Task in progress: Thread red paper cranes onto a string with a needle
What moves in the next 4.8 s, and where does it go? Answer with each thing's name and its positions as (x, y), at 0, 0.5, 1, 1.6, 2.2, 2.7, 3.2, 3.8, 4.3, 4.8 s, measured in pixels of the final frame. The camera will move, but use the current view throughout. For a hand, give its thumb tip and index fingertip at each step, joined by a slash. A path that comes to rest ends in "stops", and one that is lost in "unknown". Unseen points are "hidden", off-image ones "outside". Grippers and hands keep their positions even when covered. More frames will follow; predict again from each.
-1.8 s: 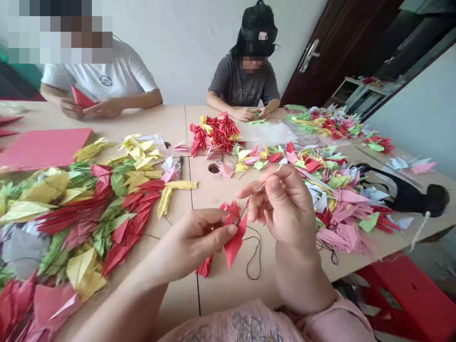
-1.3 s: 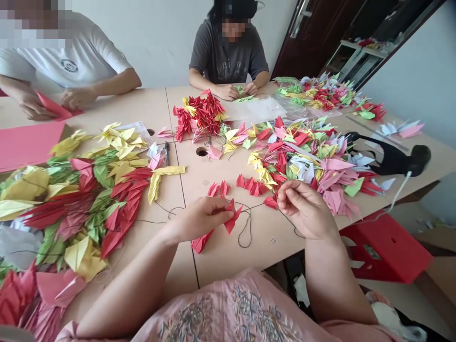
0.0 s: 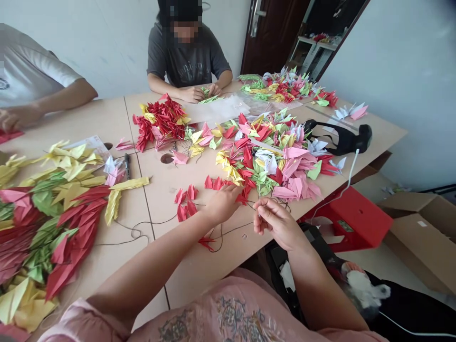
red paper crane: (242, 198) (199, 195) (74, 208) (77, 207) (85, 200) (91, 200) (92, 200) (86, 201) (84, 198) (88, 193)
needle with dark string: (255, 206) (226, 215) (95, 243) (115, 223) (126, 219) (125, 220) (124, 220) (125, 218) (121, 214) (117, 208)
left hand: (243, 201)/(246, 191) (196, 191)/(203, 184) (10, 216)/(67, 185) (19, 199)/(52, 196) (36, 192)/(63, 183) (44, 191)/(74, 180) (43, 192)/(76, 182) (33, 193)/(67, 182) (73, 208)/(21, 189) (73, 208)/(52, 203)
right hand: (258, 207)/(255, 209) (230, 215)/(226, 220) (104, 248)/(100, 259) (125, 222)/(121, 230) (135, 218)/(129, 229) (136, 219)/(128, 228) (138, 218)/(126, 228) (138, 218)/(128, 227) (135, 218)/(124, 230) (124, 210)/(121, 219)

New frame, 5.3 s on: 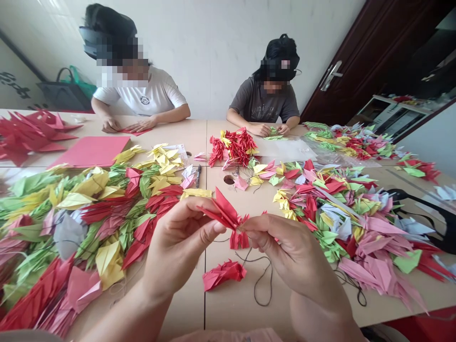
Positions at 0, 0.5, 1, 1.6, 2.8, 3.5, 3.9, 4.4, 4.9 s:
red paper crane: (239, 272) (239, 272) (239, 272) (239, 272) (239, 272) (239, 272) (249, 277) hidden hidden
red paper crane: (222, 211) (239, 219) (233, 216) (237, 220) (282, 276) (282, 276) (282, 276) (282, 276) (245, 265)
stack of strung red paper cranes: (217, 276) (217, 276) (217, 276) (217, 276) (217, 276) (212, 268) (207, 273) (201, 280) (201, 278)
needle with dark string: (238, 227) (250, 230) (245, 232) (225, 204) (334, 245) (361, 258) (322, 262) (324, 268) (335, 278)
left hand: (223, 223)/(218, 215) (237, 233)/(240, 226) (233, 226)/(234, 223) (235, 229)/(235, 227) (262, 248)/(265, 234) (199, 271)/(218, 256) (228, 277)/(233, 259) (253, 283)/(258, 259) (239, 264)/(244, 266)
right hand: (249, 230)/(241, 237) (247, 233)/(244, 226) (245, 239)/(248, 233) (237, 247)/(246, 223) (347, 252)/(339, 244) (370, 260)/(365, 254) (329, 260)/(322, 255) (333, 270)/(326, 266) (351, 280)/(343, 276)

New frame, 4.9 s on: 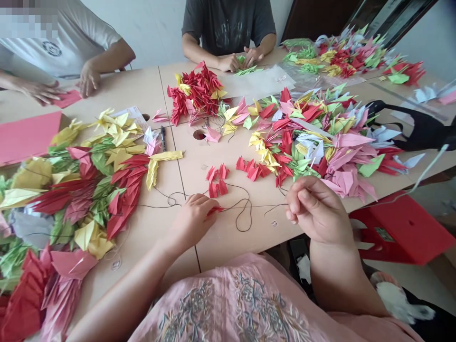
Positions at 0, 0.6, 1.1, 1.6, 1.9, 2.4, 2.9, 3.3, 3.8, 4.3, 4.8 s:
red paper crane: (215, 209) (211, 226) stops
red paper crane: (242, 165) (242, 165) (242, 165) (241, 178) (241, 184) (236, 186) (238, 183) (211, 185) (199, 191) (198, 191) (201, 188)
stack of strung red paper cranes: (180, 230) (181, 228) (177, 248) stops
needle with dark string: (288, 195) (285, 176) (272, 176) (274, 175) (272, 178) (269, 179) (255, 191) (233, 205) (220, 211) (219, 211) (218, 203)
left hand: (215, 210)/(221, 211) (191, 227)/(194, 202) (171, 216)/(185, 197) (258, 177)/(257, 167) (250, 177)/(248, 173) (238, 192)/(246, 185) (234, 177)/(236, 169) (208, 179)/(203, 167) (190, 182)/(183, 167) (188, 182)/(182, 167) (180, 179)/(181, 156)
right hand: (301, 193)/(296, 191) (283, 182)/(281, 179) (270, 177)/(269, 177) (274, 174)/(271, 175) (274, 175)/(270, 176) (269, 180)/(266, 179) (258, 190)/(254, 191) (242, 208)/(235, 212) (230, 217)/(221, 221) (227, 216)/(221, 221) (224, 208)/(217, 209)

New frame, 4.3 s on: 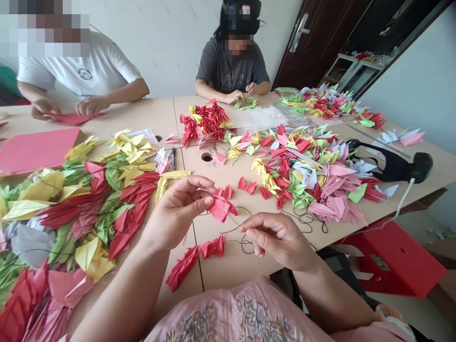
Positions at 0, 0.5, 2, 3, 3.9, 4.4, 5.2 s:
red paper crane: (221, 208) (226, 205) (229, 210) (225, 208) (226, 208) (232, 214) (238, 223)
needle with dark string: (239, 227) (235, 220) (240, 222) (236, 217) (244, 206) (235, 202) (261, 190)
left hand: (215, 199)/(212, 187) (211, 197)/(213, 177) (233, 215)/(229, 184) (229, 215)/(217, 174) (224, 213)/(206, 165) (227, 221)/(224, 172) (233, 227)/(239, 189)
right hand: (246, 232)/(240, 237) (241, 225)/(234, 226) (242, 229)/(239, 229) (236, 218)/(237, 226) (239, 215)/(245, 197) (242, 205)/(235, 211) (272, 182)/(264, 188)

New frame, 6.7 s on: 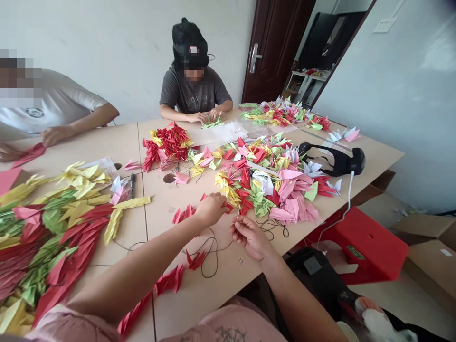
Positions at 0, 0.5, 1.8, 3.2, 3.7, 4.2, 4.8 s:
red paper crane: (228, 206) (155, 225) (92, 255) (136, 256) (143, 244) (150, 229) (155, 229)
needle with dark string: (237, 216) (186, 254) (130, 282) (146, 267) (143, 261) (138, 213) (135, 217)
left hand: (231, 206)/(230, 198) (156, 222)/(154, 222) (89, 251)/(89, 251) (117, 276)/(118, 279) (129, 265)/(141, 256) (142, 238)/(150, 239) (147, 237)/(157, 236)
right hand: (234, 223)/(233, 223) (192, 249)/(186, 256) (142, 280)/(131, 292) (141, 265)/(149, 262) (131, 268)/(150, 265) (153, 250)/(153, 251) (157, 244)/(163, 243)

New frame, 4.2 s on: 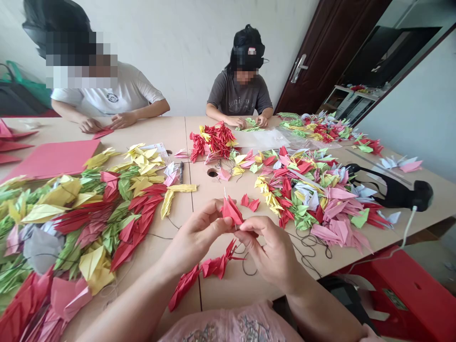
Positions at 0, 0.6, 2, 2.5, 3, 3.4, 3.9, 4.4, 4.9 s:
red paper crane: (207, 268) (207, 268) (207, 268) (207, 268) (207, 268) (207, 268) (207, 268) (207, 268) (213, 255)
red paper crane: (219, 267) (219, 267) (219, 267) (219, 267) (219, 267) (219, 267) (219, 267) (219, 267) (223, 251)
red paper crane: (230, 251) (230, 251) (230, 251) (230, 251) (230, 251) (230, 251) (247, 247) (249, 243) hidden
red paper crane: (232, 212) (232, 213) (242, 227) (261, 248) (258, 249) (272, 239) (267, 235) hidden hidden
stack of strung red paper cranes: (184, 287) (184, 287) (184, 287) (184, 287) (189, 283) (189, 265) stops
needle with dark string: (226, 195) (220, 198) (288, 209) (303, 228) (264, 234) (280, 229) (253, 230) (248, 230) hidden
left hand: (233, 217)/(237, 220) (234, 218)/(238, 219) (243, 235)/(240, 234) (215, 245)/(214, 235) (181, 302)/(186, 279) (175, 277)/(183, 261) (190, 269)/(190, 250) stops
right hand: (239, 230)/(240, 232) (238, 227)/(245, 226) (295, 209)/(289, 208) (301, 225)/(300, 212) (263, 250)/(265, 254) (277, 239)/(279, 244) (245, 250)/(252, 251) (246, 245)/(244, 241) (228, 255)/(229, 249)

